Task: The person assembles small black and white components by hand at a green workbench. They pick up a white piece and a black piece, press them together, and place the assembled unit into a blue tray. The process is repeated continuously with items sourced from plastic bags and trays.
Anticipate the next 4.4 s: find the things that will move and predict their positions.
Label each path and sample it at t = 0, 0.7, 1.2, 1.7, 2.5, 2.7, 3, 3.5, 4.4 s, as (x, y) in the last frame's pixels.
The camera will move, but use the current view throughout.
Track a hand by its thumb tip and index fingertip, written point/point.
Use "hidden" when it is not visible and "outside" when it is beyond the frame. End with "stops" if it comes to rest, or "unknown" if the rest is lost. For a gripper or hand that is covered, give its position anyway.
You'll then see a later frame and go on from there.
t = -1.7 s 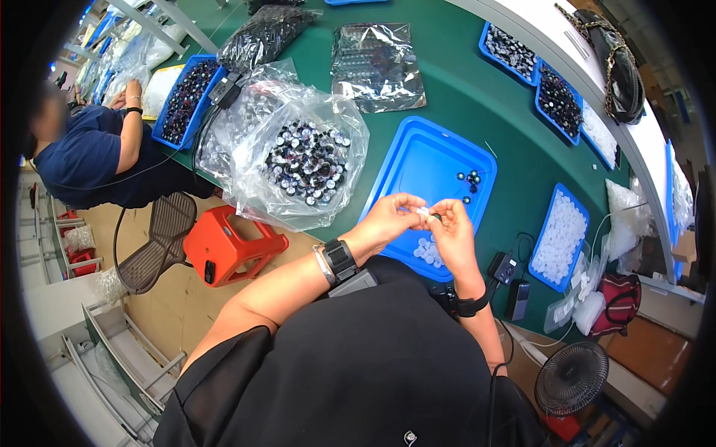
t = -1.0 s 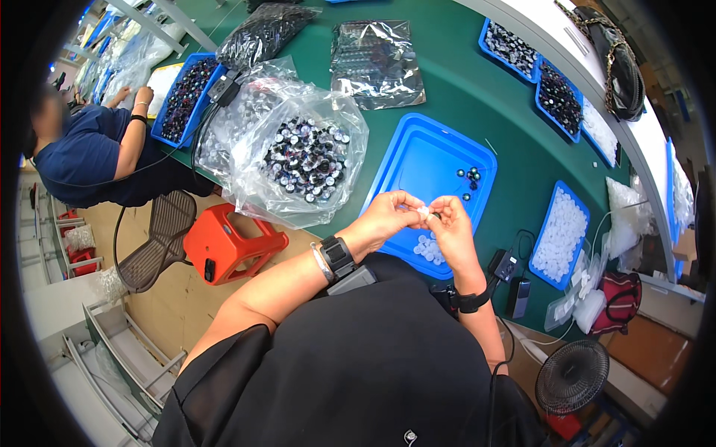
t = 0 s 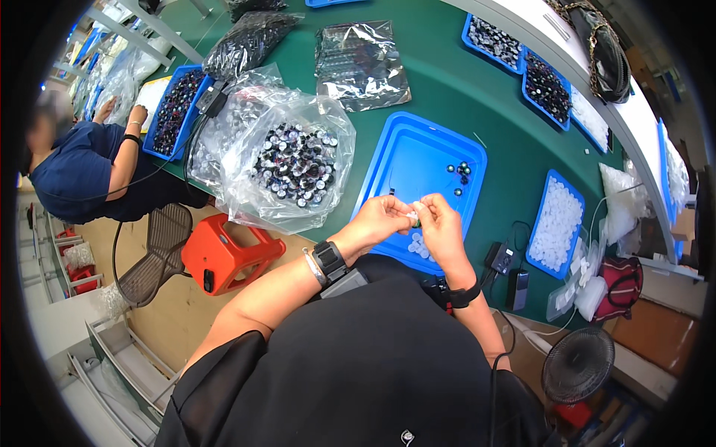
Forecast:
white round plastic cap: (413, 216) (420, 205) (421, 201) (419, 204) (423, 204) (421, 207) (420, 209) (412, 204) hidden
small black wired component: (415, 221) (422, 210) (416, 200) (416, 210) (415, 205) (414, 208) (413, 209) (412, 210) hidden
left hand: (415, 218)/(411, 214) (414, 203)/(419, 206) (413, 202)/(416, 206) (412, 205)/(418, 211) (416, 211)/(414, 207) (417, 214)/(414, 210) (415, 214)/(413, 213) (403, 202)/(414, 210) (282, 175)/(290, 178)
right hand: (417, 206)/(419, 207) (427, 199)/(427, 199) (429, 199)/(432, 198) (427, 200)/(430, 200) (425, 199)/(420, 202) (423, 202)/(421, 207) (421, 208)/(422, 211) (412, 212)/(412, 200) (414, 223)/(418, 213)

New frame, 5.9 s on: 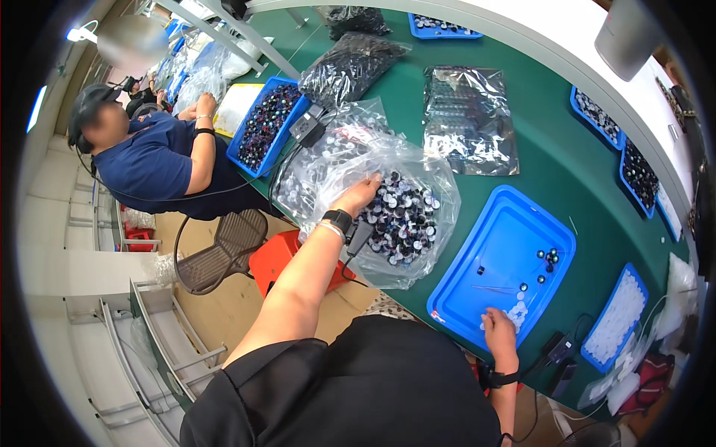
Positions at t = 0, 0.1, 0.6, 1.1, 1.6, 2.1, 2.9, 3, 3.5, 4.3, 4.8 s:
white round plastic cap: hidden hidden hidden hidden hidden hidden (471, 285) (470, 282) (497, 291) (497, 302) (498, 302)
left hand: (380, 176)/(377, 180) (382, 179)/(378, 181) (363, 191)/(366, 189) (422, 246)/(421, 235) (481, 323)/(495, 314) (482, 317)/(488, 310) (469, 280)/(476, 277) (467, 279)/(475, 275) (491, 282)/(502, 282) (493, 292)/(504, 292) (493, 293)/(501, 292)
right hand: (486, 317)/(490, 311) (485, 316)/(490, 310) (502, 308)/(505, 303) (539, 284)/(540, 281) (538, 258)/(543, 249) (541, 262)/(544, 259) (532, 248)/(534, 245) (533, 247)/(537, 246) (513, 299)/(510, 300) (504, 320)/(505, 318) (506, 319)/(505, 317)

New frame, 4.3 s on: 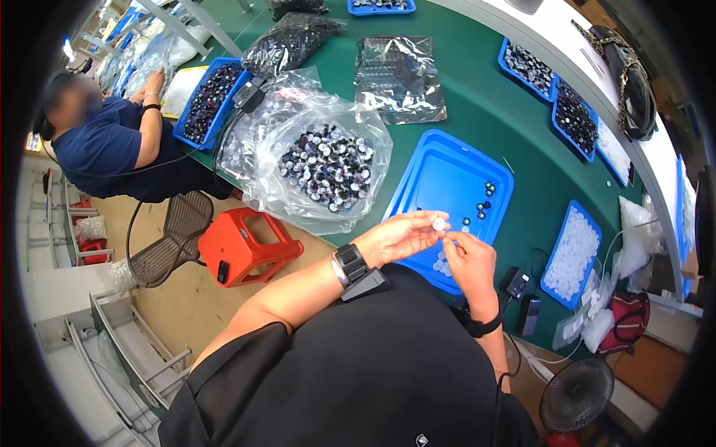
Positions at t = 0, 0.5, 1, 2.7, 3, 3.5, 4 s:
left hand: (432, 214)/(444, 215) (432, 214)/(441, 215) (433, 220)/(442, 218) (432, 221)/(440, 221) (434, 222)/(441, 223) (441, 230)/(444, 226) (447, 238)/(445, 211)
right hand: (449, 240)/(450, 239) (451, 238)/(450, 238) (450, 238)/(448, 238) (449, 233)/(451, 235) (448, 232)/(451, 234) (447, 234)/(449, 225) (449, 225)/(447, 227)

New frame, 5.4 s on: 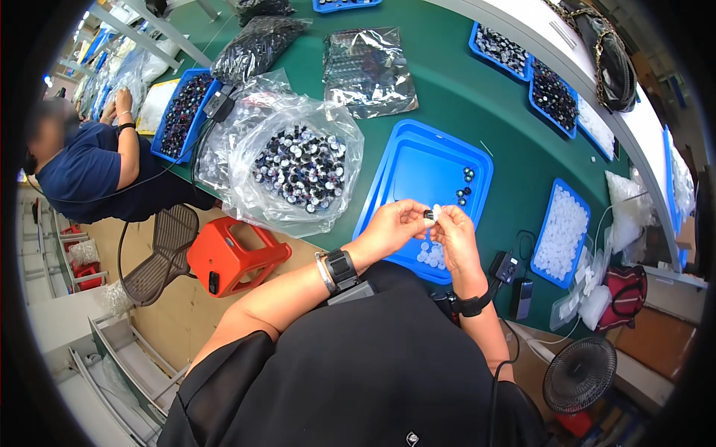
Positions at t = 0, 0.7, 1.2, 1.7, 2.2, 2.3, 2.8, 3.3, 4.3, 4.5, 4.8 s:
white round plastic cap: (436, 210) (427, 204) (423, 213) (422, 210) hidden hidden hidden hidden hidden hidden hidden
small black wired component: (428, 215) (425, 210) (417, 212) (420, 214) (405, 224) (378, 205) hidden hidden hidden hidden hidden
small black wired component: (447, 209) (447, 209) (447, 209) (447, 209) (447, 209) (447, 209) (452, 224) (456, 238) (443, 236) stops
left hand: (429, 221)/(429, 214) (417, 204)/(427, 212) (419, 219)/(419, 220) (412, 207)/(422, 216) (399, 209)/(409, 220) (368, 196)/(382, 206) (393, 213)/(394, 212) (423, 255)/(424, 247) (407, 197)/(421, 207) (410, 195)/(422, 211) (413, 194)/(422, 214)
right hand: (438, 206)/(436, 213) (436, 204)/(431, 202) (426, 213)/(423, 215) (419, 219)/(421, 202) (407, 227)/(413, 217) (415, 219)/(420, 209) (445, 212)/(447, 209) (456, 229)/(458, 230) (432, 224)/(434, 224) stops

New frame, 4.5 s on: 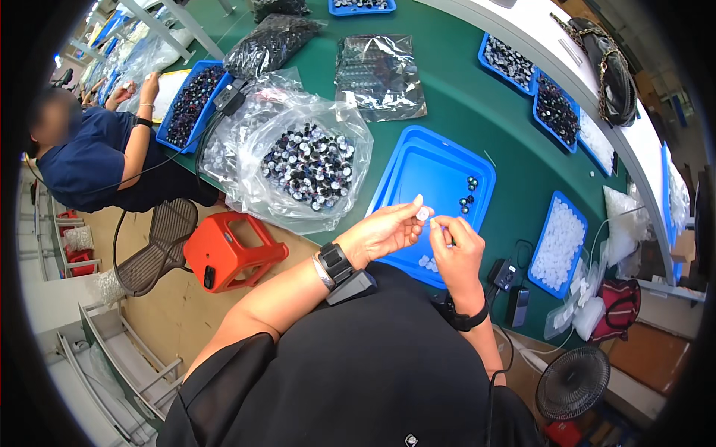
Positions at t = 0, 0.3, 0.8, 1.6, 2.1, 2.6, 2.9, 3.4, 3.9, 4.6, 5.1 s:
white round plastic cap: (423, 213) (424, 214) (423, 213) (426, 219) (429, 215) (428, 211) (430, 216) (429, 214) (429, 219) (440, 218) (440, 216)
small black wired component: (447, 237) (448, 236) (449, 236) (448, 237) (447, 236) (446, 231) (447, 230) (445, 230) hidden hidden (434, 214)
left hand: (418, 196)/(429, 213) (421, 196)/(428, 215) (418, 197)/(433, 213) (423, 203)/(434, 216) (424, 204)/(432, 215) (421, 201)/(429, 213) (423, 203)/(433, 216) (426, 208)/(432, 220) (432, 218)/(435, 221) (439, 223)/(440, 217) (434, 215)/(437, 219)
right hand: (436, 226)/(438, 226) (438, 226)/(440, 225) (439, 225)/(441, 224) (437, 225)/(439, 224) (435, 225)/(440, 222) (433, 224)/(435, 224) (433, 223)/(434, 225) (434, 223)/(432, 226) (433, 221)/(433, 217) (446, 210)/(447, 214) (447, 211)/(448, 213)

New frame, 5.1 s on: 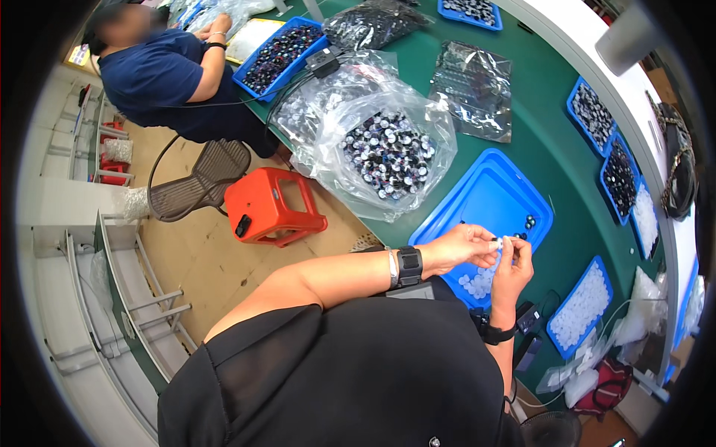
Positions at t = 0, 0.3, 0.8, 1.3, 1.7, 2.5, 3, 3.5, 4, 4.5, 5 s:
small black wired component: (493, 239) (490, 238) (489, 243) (490, 233) (488, 236) (490, 240) (460, 242) hidden hidden hidden hidden
small black wired component: (465, 222) (465, 222) (465, 222) (465, 222) (465, 222) (465, 222) (465, 222) (465, 222) (486, 247) (508, 275) (527, 268)
left hand: (495, 240)/(495, 245) (491, 245)/(491, 240) (490, 250)/(489, 245) (491, 238)/(492, 241) (489, 240)/(488, 244) (486, 236)/(486, 245) (459, 231)/(463, 245) (454, 212)/(455, 213) (454, 265)/(452, 263) (472, 272)/(474, 264) (502, 235)/(507, 237)
right hand: (506, 240)/(506, 243) (501, 236)/(495, 240) (497, 239)/(496, 246) (509, 236)/(498, 234) (500, 240)/(496, 234) (489, 245)/(490, 231) (457, 251)/(466, 243) (517, 248)/(519, 244) (462, 220)/(467, 218) (504, 267)/(499, 266) (512, 255)/(514, 254)

